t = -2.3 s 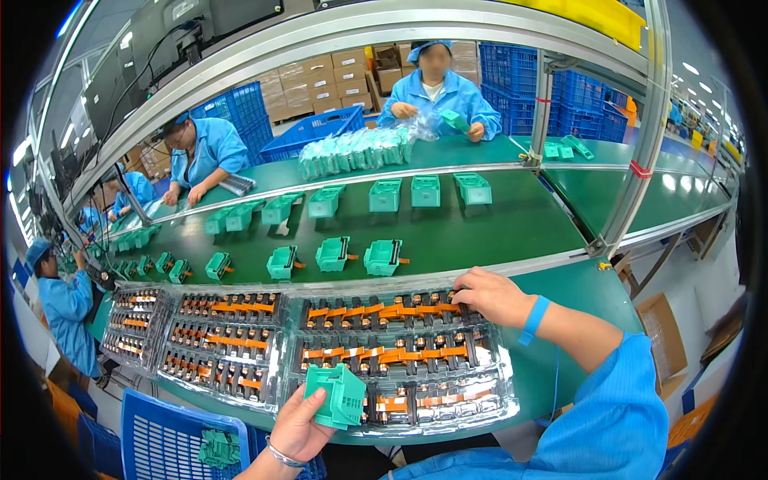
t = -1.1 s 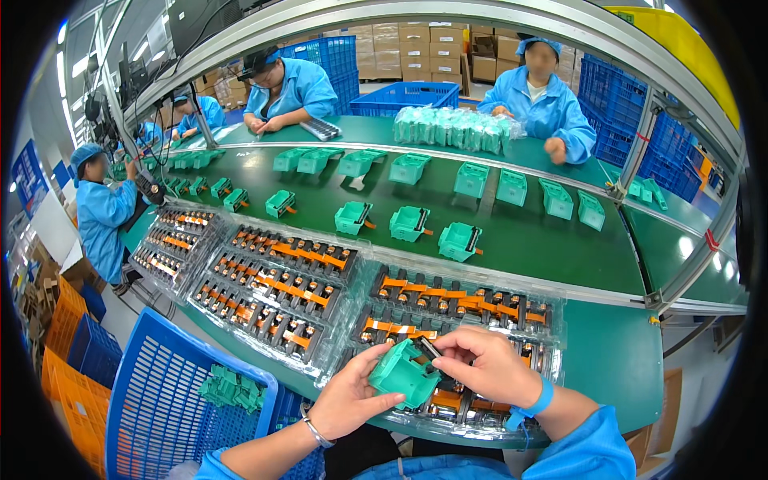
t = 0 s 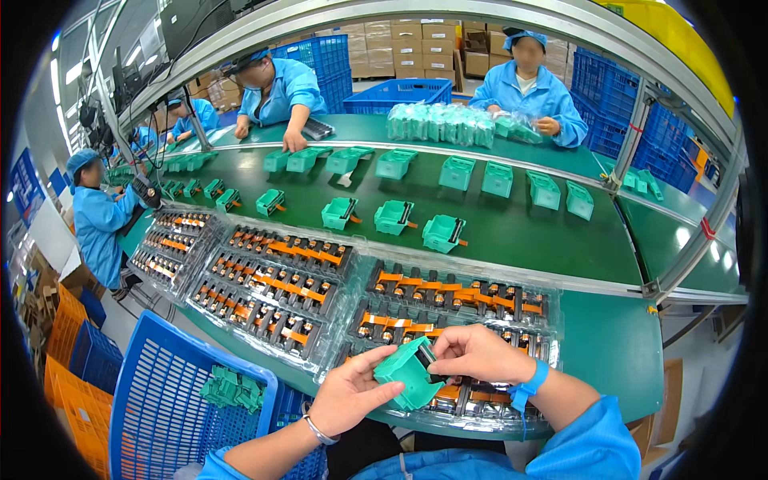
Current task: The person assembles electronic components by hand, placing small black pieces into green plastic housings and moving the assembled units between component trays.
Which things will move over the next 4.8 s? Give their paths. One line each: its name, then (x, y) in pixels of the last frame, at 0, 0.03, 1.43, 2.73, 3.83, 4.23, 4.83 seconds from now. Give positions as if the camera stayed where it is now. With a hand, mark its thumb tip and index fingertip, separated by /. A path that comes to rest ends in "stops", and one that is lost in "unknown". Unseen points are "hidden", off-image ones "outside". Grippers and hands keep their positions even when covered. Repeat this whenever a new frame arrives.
green plastic housing: (408, 374) (408, 375) (466, 238) stops
black component with orange ribbon: (426, 358) (426, 358) (481, 234) stops
green plastic housing: hidden hidden hidden (203, 344) (390, 350) (393, 353) (400, 363)
left hand: (400, 388)/(396, 351) (399, 387)/(396, 351) (276, 430)/(260, 418) (181, 359)/(198, 332) (382, 388)/(388, 377) (384, 388)/(392, 378) (390, 394)/(402, 388)
right hand: (433, 371)/(435, 365) (433, 370)/(435, 364) (538, 228)/(539, 233) (552, 335)/(547, 327) (443, 364)/(446, 345) (431, 361)/(436, 348) (430, 365)/(432, 353)

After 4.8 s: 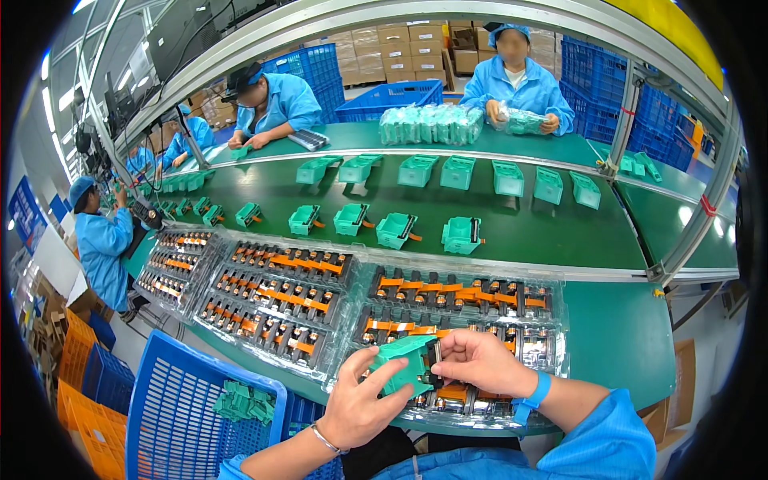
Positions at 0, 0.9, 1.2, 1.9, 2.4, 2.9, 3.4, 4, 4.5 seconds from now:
green plastic housing: (404, 366) (412, 368) (474, 289) (508, 233) (469, 234) stops
black component with orange ribbon: (433, 358) (434, 363) (500, 288) (522, 229) (484, 230) stops
green plastic housing: hidden hidden hidden hidden hidden hidden (231, 417) (326, 386) (416, 402)
left hand: (397, 397)/(409, 391) (402, 400)/(418, 393) (355, 396)/(357, 388) (252, 464)/(249, 461) (303, 437)/(283, 425) (301, 441)/(291, 425) (226, 429)/(219, 424) (306, 373)/(324, 360) (405, 403)/(412, 373)
right hand: (435, 367)/(437, 354) (437, 370)/(445, 358) (501, 294)/(509, 287) (532, 225)/(536, 227) (572, 229)/(571, 226) (574, 287)/(573, 286) (559, 309)/(558, 307) (532, 354)/(530, 346) (524, 347)/(525, 342)

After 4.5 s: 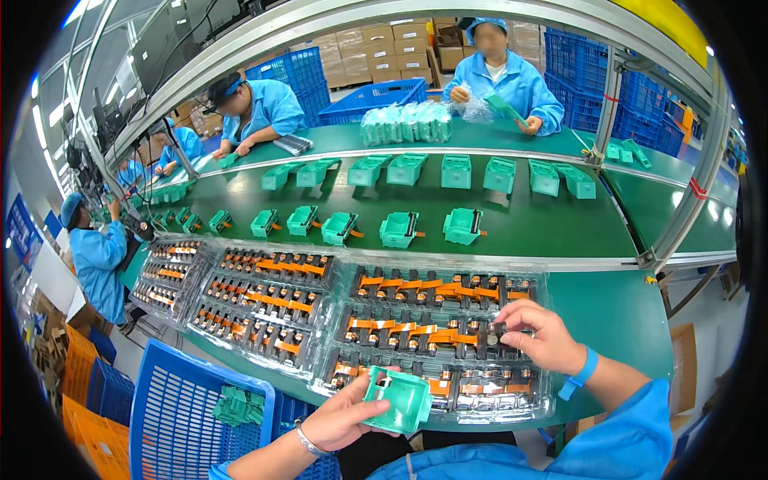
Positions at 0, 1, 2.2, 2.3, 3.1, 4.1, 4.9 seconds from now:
green plastic housing: (397, 400) (379, 362) (391, 372) (391, 372) (398, 378) (486, 226) (433, 233)
black component with orange ribbon: (500, 331) (426, 340) (414, 355) (414, 355) (414, 364) (499, 218) (448, 228)
left hand: (385, 400)/(394, 371) (359, 375)/(356, 354) (377, 383)/(369, 358) (379, 384)/(371, 359) (379, 385)/(376, 362) (256, 473)/(254, 471) (275, 421)/(271, 426)
right hand: (505, 341)/(505, 336) (422, 348)/(424, 339) (416, 358)/(418, 352) (415, 359)/(418, 353) (413, 369)/(415, 365) (501, 217)/(506, 220) (554, 251)/(555, 252)

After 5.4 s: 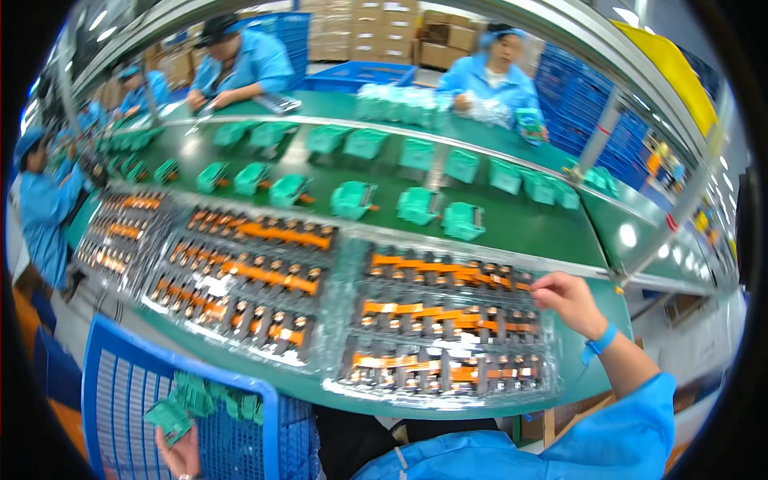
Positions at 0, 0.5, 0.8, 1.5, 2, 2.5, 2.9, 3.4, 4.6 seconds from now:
green plastic housing: (169, 420) (249, 391) (399, 363) (419, 332) (409, 324) (426, 333) (431, 336) (436, 338) (466, 218)
black component with orange ribbon: hidden (512, 280) (517, 276) (482, 309) (486, 303) (465, 311) (463, 320) (464, 322) (481, 215)
left hand: (158, 427)/(164, 412) (235, 434)/(286, 354) (397, 359)/(435, 335) (426, 353)/(424, 332) (417, 356)/(395, 340) (433, 365)/(414, 346) (435, 368)/(417, 346) (439, 370)/(420, 344) (258, 443)/(248, 438)
right hand: (539, 293)/(537, 293) (521, 288)/(514, 282) (523, 284)/(523, 273) (474, 325)/(459, 315) (483, 323)/(478, 304) (466, 328)/(462, 315) (463, 331)/(461, 320) (463, 335)/(459, 325) (476, 217)/(482, 217)

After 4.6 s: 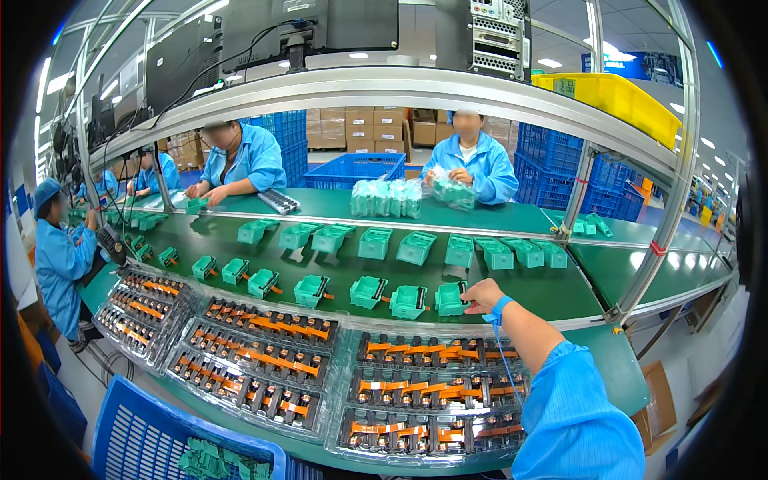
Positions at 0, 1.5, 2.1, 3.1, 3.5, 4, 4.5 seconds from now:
green plastic housing: (450, 299) (414, 296) stops
black component with orange ribbon: (463, 294) (431, 292) stops
green plastic housing: hidden hidden (301, 438) (382, 406) (378, 400) (388, 405) (397, 413)
black component with orange ribbon: hidden hidden (483, 348) (418, 393) (444, 371) (429, 387) (421, 397)
left hand: outside outside (266, 444)/(302, 425) (372, 419)/(370, 408) (371, 422)/(359, 411) (386, 430)/(368, 415) (396, 435)/(378, 419)
right hand: (461, 296)/(467, 295) (525, 349)/(522, 346) (488, 351)/(480, 348) (423, 397)/(411, 394) (445, 380)/(436, 367) (440, 398)/(433, 382) (430, 403)/(427, 394)

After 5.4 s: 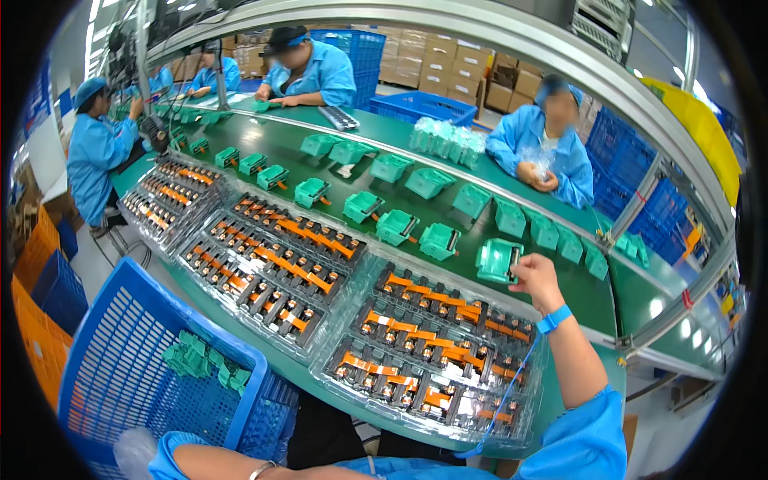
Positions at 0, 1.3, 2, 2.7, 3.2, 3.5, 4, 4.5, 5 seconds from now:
green plastic housing: (497, 260) (471, 260) stops
black component with orange ribbon: (514, 262) (486, 260) stops
green plastic housing: hidden (248, 380) (181, 357) (405, 364) (404, 358) (404, 362) (408, 370) (418, 367) (507, 270)
black component with orange ribbon: hidden hidden hidden (479, 360) (469, 347) (438, 350) (430, 360) (434, 358) (523, 269)
left hand: outside (267, 398)/(269, 387) (161, 367)/(169, 358) (398, 360)/(404, 338) (401, 386)/(386, 331) (404, 389)/(393, 338) (405, 395)/(398, 344) (412, 390)/(404, 339) (412, 471)/(430, 466)
right hand: (514, 270)/(519, 270) (551, 338)/(551, 329) (524, 357)/(523, 353) (488, 372)/(482, 363) (472, 362)/(474, 346) (444, 365)/(445, 351) (436, 369)/(435, 359) (438, 367)/(438, 357) (522, 271)/(527, 272)

